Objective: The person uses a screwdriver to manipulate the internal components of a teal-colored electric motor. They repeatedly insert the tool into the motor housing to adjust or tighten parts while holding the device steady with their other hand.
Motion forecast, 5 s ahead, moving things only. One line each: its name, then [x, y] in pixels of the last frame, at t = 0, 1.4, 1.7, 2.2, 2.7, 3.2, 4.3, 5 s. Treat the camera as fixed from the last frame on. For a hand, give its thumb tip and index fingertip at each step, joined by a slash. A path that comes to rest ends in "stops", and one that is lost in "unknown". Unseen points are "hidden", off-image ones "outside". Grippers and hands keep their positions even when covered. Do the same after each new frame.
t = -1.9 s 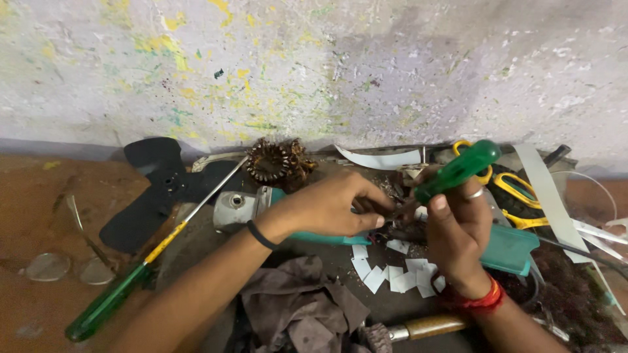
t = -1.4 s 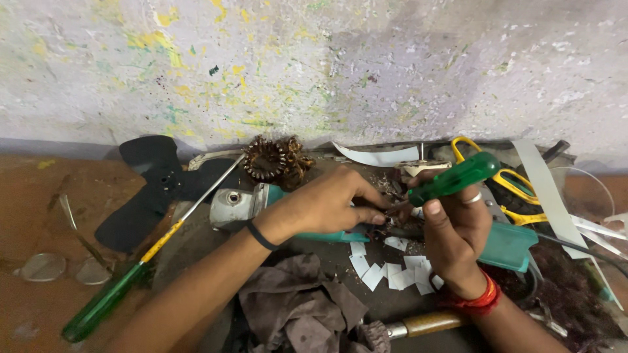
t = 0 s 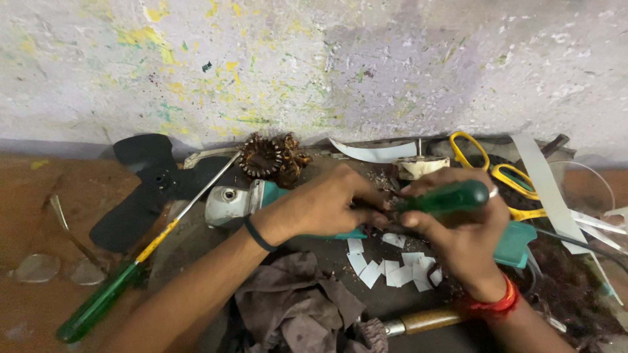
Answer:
short green-handled screwdriver: [437, 200] [434, 187] [434, 190] [434, 183] [432, 186] [430, 184] [428, 186] [425, 189]
left hand: [383, 223]/[394, 212] [380, 216]/[383, 210] [382, 218]/[386, 209] [382, 217]/[375, 211] [380, 216]/[380, 209] [380, 219]/[383, 209] [381, 218]/[377, 209] [379, 217]/[374, 211]
right hand: [409, 211]/[431, 173] [405, 211]/[411, 171] [402, 211]/[413, 175] [407, 205]/[410, 172] [402, 204]/[409, 176] [401, 203]/[410, 176] [399, 208]/[402, 179] [399, 213]/[397, 183]

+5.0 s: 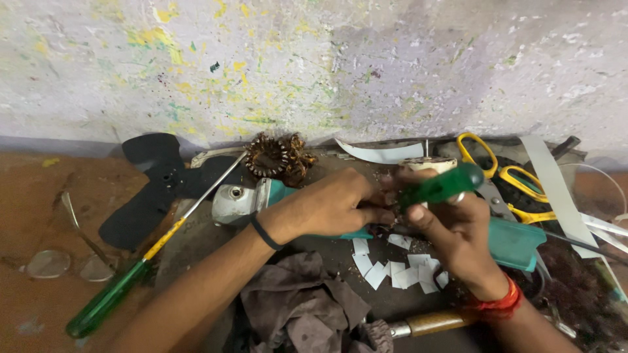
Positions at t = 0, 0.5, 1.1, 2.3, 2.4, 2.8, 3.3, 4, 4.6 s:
short green-handled screwdriver: [434, 189] [436, 182] [408, 187] [434, 185] [436, 185] hidden hidden [411, 196] [411, 196]
left hand: [386, 218]/[381, 212] [391, 218]/[390, 210] [392, 213]/[367, 208] [386, 217]/[381, 210] [391, 219]/[388, 215] [388, 218]/[373, 214] [389, 219]/[387, 216] [393, 219]/[379, 210] [384, 217]/[390, 216]
right hand: [406, 214]/[405, 183] [458, 207]/[453, 145] [429, 115]/[404, 130] [417, 124]/[394, 128] [413, 145]/[391, 160] [418, 126]/[395, 129] [431, 165]/[409, 183] [435, 116]/[408, 136] [448, 107]/[422, 119]

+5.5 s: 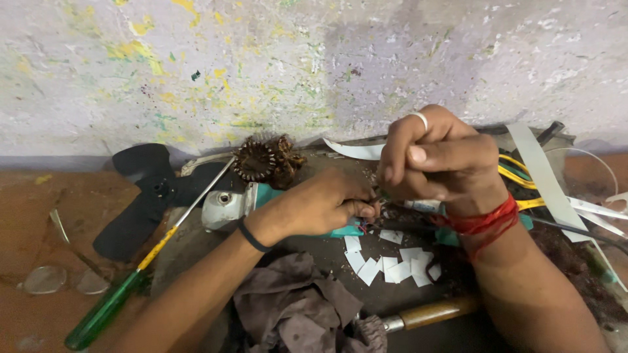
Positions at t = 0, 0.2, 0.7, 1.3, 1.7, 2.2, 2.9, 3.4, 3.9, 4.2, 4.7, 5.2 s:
short green-handled screwdriver: hidden hidden [381, 187] [381, 188] [381, 188] [381, 188] [403, 282] [326, 314] [348, 309] stops
teal angle grinder body with silver head: [267, 200] [267, 201] [266, 200] [268, 200] [268, 201] [267, 200] [270, 202] [268, 200] [271, 201] [262, 189] [252, 184] [255, 181]
teal plastic rear housing cover: [451, 235] [451, 235] [451, 235] [451, 235] [451, 235] [451, 235] [451, 235] [451, 235] [463, 222] [479, 210] [470, 202] [420, 188]
left hand: [370, 211]/[369, 213] [372, 214]/[371, 212] [373, 213]/[365, 207] [373, 213]/[360, 206] [371, 214]/[360, 208] [369, 215]/[364, 209] [350, 224]/[367, 202] [344, 217]/[366, 193] [345, 237]/[362, 201] [341, 228]/[354, 197] [315, 175]/[329, 129] [326, 192]/[348, 140]
right hand: [420, 154]/[402, 181] [416, 148]/[395, 173] [401, 115]/[384, 133] [407, 104]/[387, 119] [410, 102]/[391, 118] [406, 104]/[386, 119] [353, 310]/[360, 296] [315, 296]/[317, 261] [455, 252]/[451, 180] [463, 228]/[465, 169] [473, 184]/[492, 122] [431, 147]/[429, 160]

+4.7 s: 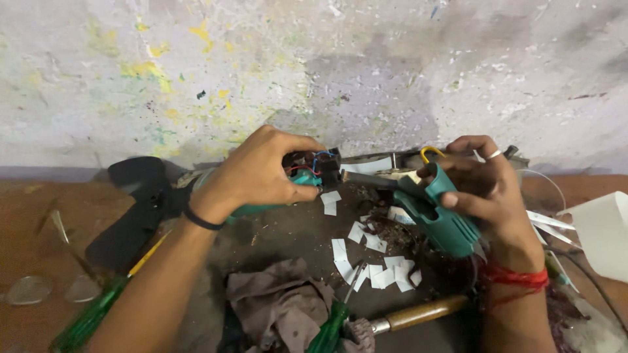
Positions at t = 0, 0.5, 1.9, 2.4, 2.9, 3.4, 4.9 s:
teal angle grinder body with silver head: [253, 198] [256, 196] [252, 199] [251, 203] [254, 211] [250, 223] [251, 227]
teal plastic rear housing cover: [439, 214] [397, 205] [385, 208] [381, 226] [389, 243] [405, 230] [415, 213]
left hand: [310, 191]/[322, 152] [319, 206]/[338, 162] [328, 224]/[346, 188] [324, 239]/[336, 196] [321, 257]/[332, 221] [321, 257]/[338, 224] [341, 241]/[336, 236]
right hand: [440, 199]/[453, 150] [406, 170]/[404, 181] [395, 232]/[380, 189] [392, 249]/[372, 208] [402, 272]/[380, 224] [418, 262]/[407, 218] [354, 240]/[348, 219]

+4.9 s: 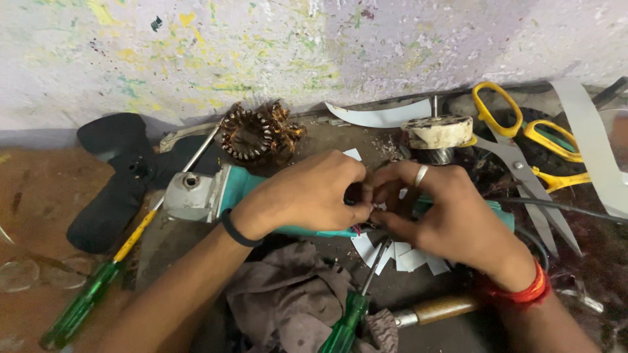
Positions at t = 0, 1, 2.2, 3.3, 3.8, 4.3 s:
short green-handled screwdriver: [354, 308] [354, 308] [410, 243] [410, 131] [396, 139] [400, 143]
teal angle grinder body with silver head: [247, 196] [268, 243] [263, 243] [258, 238] stops
left hand: [362, 214]/[356, 205] [333, 262]/[358, 228] [318, 264]/[328, 216] [358, 236]/[347, 213] stops
right hand: [380, 215]/[371, 188] [444, 134]/[452, 134] [425, 228]/[418, 217] [380, 189]/[378, 182] [381, 210]/[374, 194] [380, 215]/[374, 201]

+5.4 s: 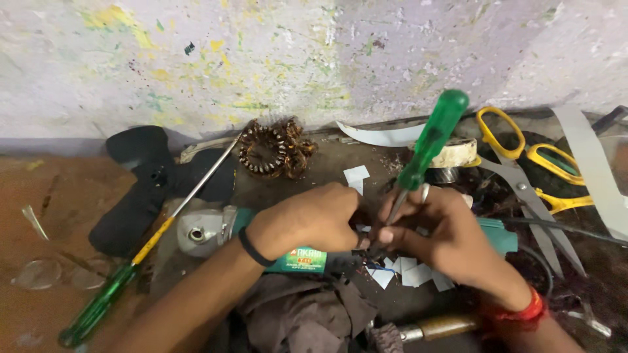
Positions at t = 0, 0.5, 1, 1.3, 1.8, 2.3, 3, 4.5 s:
short green-handled screwdriver: [422, 159] [400, 163] [391, 183] [387, 200] [415, 189] [459, 211] [578, 210] [452, 145]
teal angle grinder body with silver head: [275, 250] [274, 241] [287, 237] [292, 233] [290, 234] [281, 223] [270, 191] [268, 202]
left hand: [362, 245]/[346, 225] [337, 225]/[337, 213] [344, 223]/[343, 213] [346, 229]/[353, 221] [353, 185]/[358, 177] [367, 180]/[364, 171] [364, 209]/[374, 192] [368, 193]/[359, 188]
right hand: [383, 236]/[382, 228] [360, 223]/[359, 216] [354, 227]/[357, 216] [350, 235]/[348, 227] [368, 230]/[368, 224] [394, 221]/[394, 210] [460, 176]/[470, 157] [395, 174]/[394, 171]

